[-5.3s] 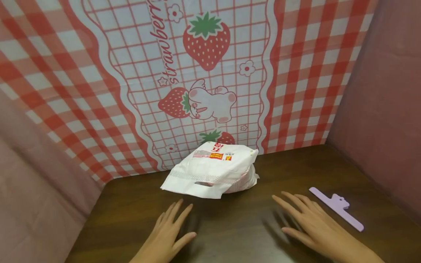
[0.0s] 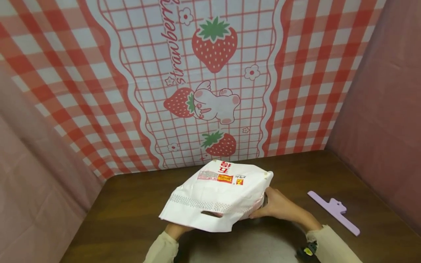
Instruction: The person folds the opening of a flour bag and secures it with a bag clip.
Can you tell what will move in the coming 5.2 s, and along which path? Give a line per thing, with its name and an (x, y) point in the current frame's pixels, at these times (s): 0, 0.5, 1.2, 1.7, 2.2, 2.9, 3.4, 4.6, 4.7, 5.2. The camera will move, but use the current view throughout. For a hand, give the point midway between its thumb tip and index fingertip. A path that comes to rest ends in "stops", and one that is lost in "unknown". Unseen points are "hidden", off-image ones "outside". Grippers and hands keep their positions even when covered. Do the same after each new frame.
white flour bag: (219, 196) (221, 206) (224, 205) (228, 205) (225, 205) (226, 205) (226, 205) (229, 200) (229, 200) (223, 197)
right hand: (255, 200) (257, 210) (261, 211) (261, 210) (261, 209) (264, 204) (263, 192) (227, 229) (227, 228) (219, 232)

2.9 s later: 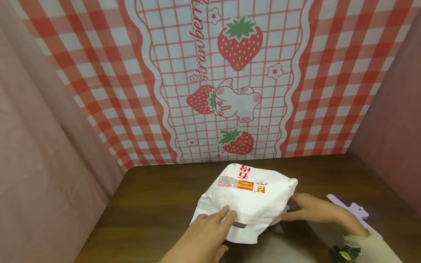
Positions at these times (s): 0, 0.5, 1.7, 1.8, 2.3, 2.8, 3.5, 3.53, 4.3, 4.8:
white flour bag: (245, 201) (246, 200) (248, 196) (249, 196) (244, 192) (242, 191) (245, 193) (245, 193) (245, 191) (246, 180)
left hand: (235, 231) (234, 230) (234, 217) (233, 216) (229, 213) (218, 209) (202, 189) (201, 188) (203, 174) (210, 170)
right hand: (282, 203) (285, 189) (246, 223) (247, 222) (240, 225) (249, 207) (269, 188) (269, 187) (272, 177) (287, 172)

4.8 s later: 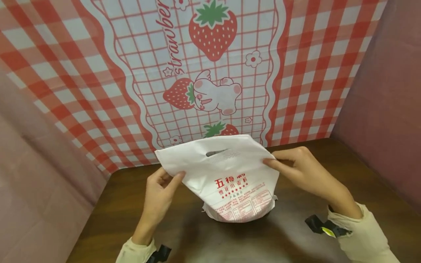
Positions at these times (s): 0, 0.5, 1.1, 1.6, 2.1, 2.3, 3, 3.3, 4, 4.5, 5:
white flour bag: (227, 178) (231, 170) (234, 168) (235, 168) (234, 168) (234, 168) (236, 170) (237, 171) (243, 173) (242, 177) (244, 178)
left hand: (189, 169) (191, 153) (193, 147) (192, 148) (192, 149) (192, 149) (181, 141) (201, 148) (254, 129) (246, 137) (244, 143)
right hand: (268, 165) (279, 157) (280, 157) (281, 158) (280, 154) (280, 154) (280, 154) (280, 154) (280, 156) (283, 160) (282, 162)

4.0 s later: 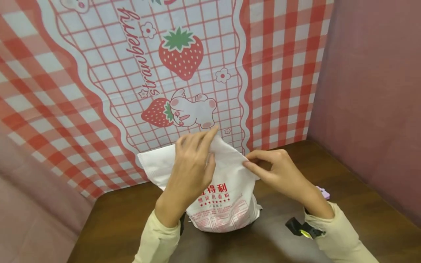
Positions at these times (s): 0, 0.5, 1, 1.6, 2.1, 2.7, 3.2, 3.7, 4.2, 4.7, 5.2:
white flour bag: (212, 183) (211, 187) (213, 188) (210, 189) (207, 189) (206, 191) stops
left hand: (218, 141) (211, 149) (208, 155) (200, 160) (198, 160) (198, 163) (208, 169) (201, 170) (199, 168) (194, 167) (195, 172)
right hand: (247, 164) (250, 167) (250, 169) (256, 172) (255, 172) (242, 168) (239, 172) (233, 166) (230, 173) (230, 174) (239, 175)

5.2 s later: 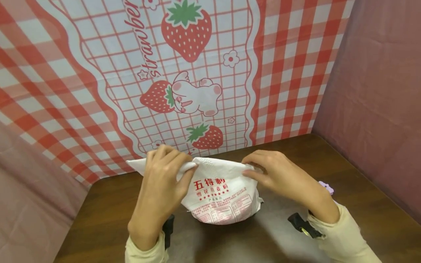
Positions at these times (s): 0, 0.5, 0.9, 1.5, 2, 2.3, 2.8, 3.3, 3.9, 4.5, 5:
left hand: (200, 165) (200, 164) (199, 163) (208, 168) (207, 171) (206, 168) (202, 167) (197, 172) stops
right hand: (246, 169) (251, 169) (251, 168) (234, 170) (235, 171) (236, 170) (246, 169) (248, 168) (253, 171) (261, 165) (287, 168)

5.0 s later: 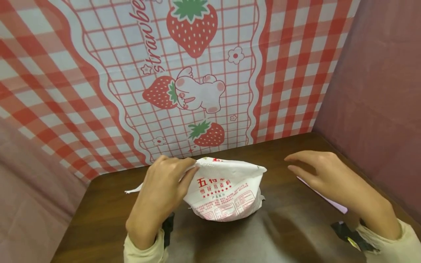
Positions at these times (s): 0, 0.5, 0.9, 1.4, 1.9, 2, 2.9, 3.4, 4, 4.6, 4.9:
purple bag clip: (327, 199) (327, 199) (316, 189) (321, 209) (324, 209) (325, 209) (327, 208) (314, 197) (310, 184) (301, 170) (290, 163)
right hand: (292, 166) (322, 185) (318, 197) (327, 198) (332, 202) (332, 201) (325, 203) (319, 196) (317, 185) (310, 173) (299, 166)

